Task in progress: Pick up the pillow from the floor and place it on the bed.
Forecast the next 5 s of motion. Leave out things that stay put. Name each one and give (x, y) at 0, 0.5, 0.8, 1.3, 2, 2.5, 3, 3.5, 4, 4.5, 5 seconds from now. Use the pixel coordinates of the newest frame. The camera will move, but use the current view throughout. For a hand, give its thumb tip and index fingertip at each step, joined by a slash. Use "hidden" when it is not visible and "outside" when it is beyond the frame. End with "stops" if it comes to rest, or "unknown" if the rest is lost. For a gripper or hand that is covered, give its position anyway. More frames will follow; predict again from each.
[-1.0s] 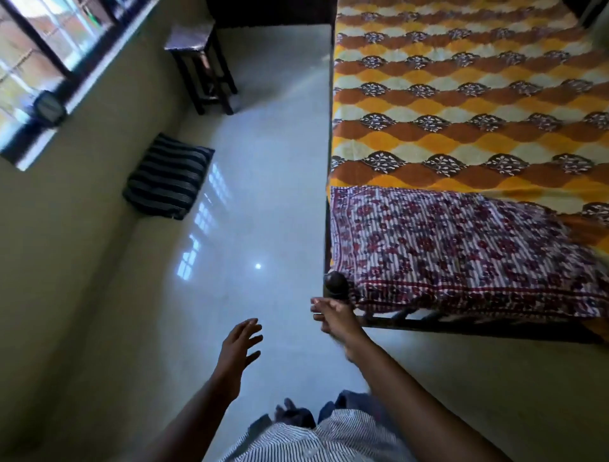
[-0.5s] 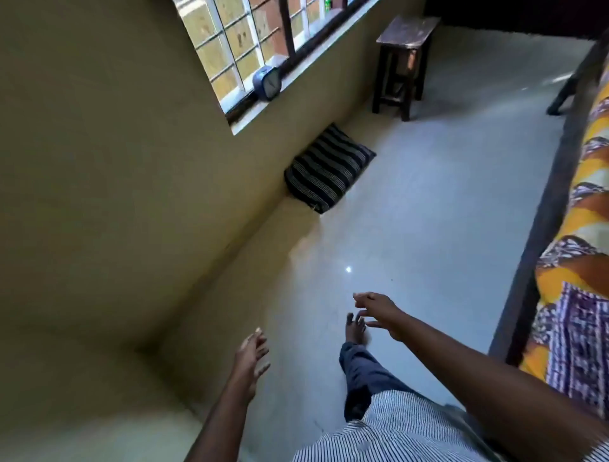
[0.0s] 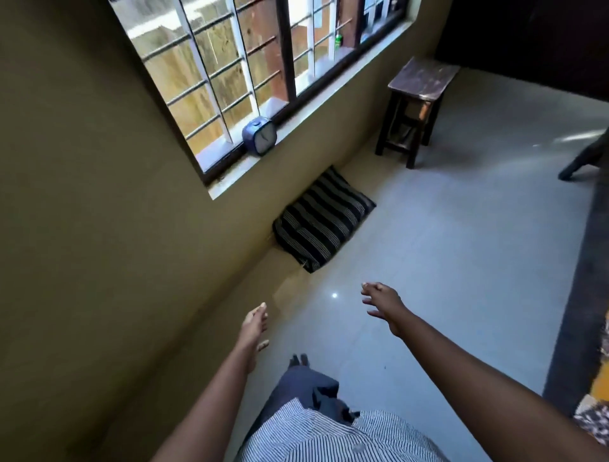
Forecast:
dark blue pillow with white stripes: (324, 219) (324, 219) (324, 219) (324, 212) (379, 204) (379, 188) (346, 254) (325, 446) outside hidden hidden
left hand: (264, 305)/(268, 308) (294, 207)/(293, 213) (305, 207)/(303, 213) (304, 233)/(305, 235) (338, 164)/(341, 165) (378, 182)/(389, 162) (395, 241)/(391, 237) outside/(352, 445) outside unknown
right hand: (363, 285)/(361, 289) (352, 199)/(350, 203) (348, 211)/(347, 215) (328, 227)/(331, 238) (378, 192)/(385, 196) (416, 173)/(414, 177) (446, 264)/(454, 244) (290, 425)/outside outside unknown

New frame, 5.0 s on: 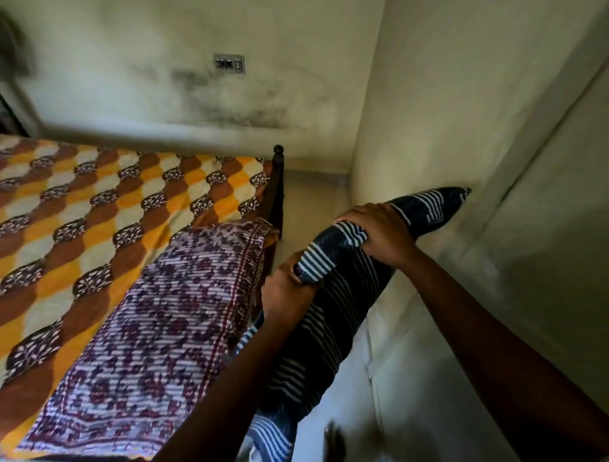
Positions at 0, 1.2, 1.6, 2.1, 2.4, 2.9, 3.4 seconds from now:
dark blue pillow with white stripes: (338, 295) (255, 107) (222, 131) (226, 158) (248, 158) (258, 163) (258, 173)
left hand: (321, 275)/(308, 247) (239, 90)/(239, 78) (214, 143)/(210, 130) (242, 179)/(231, 159) (259, 172)/(250, 159) (261, 187)/(256, 201) (256, 211)/(257, 215)
right hand: (348, 235)/(336, 223) (265, 82)/(255, 77) (235, 126)/(220, 120) (249, 151)/(236, 154) (264, 150)/(253, 153) (276, 158)/(264, 160) (232, 183)/(225, 190)

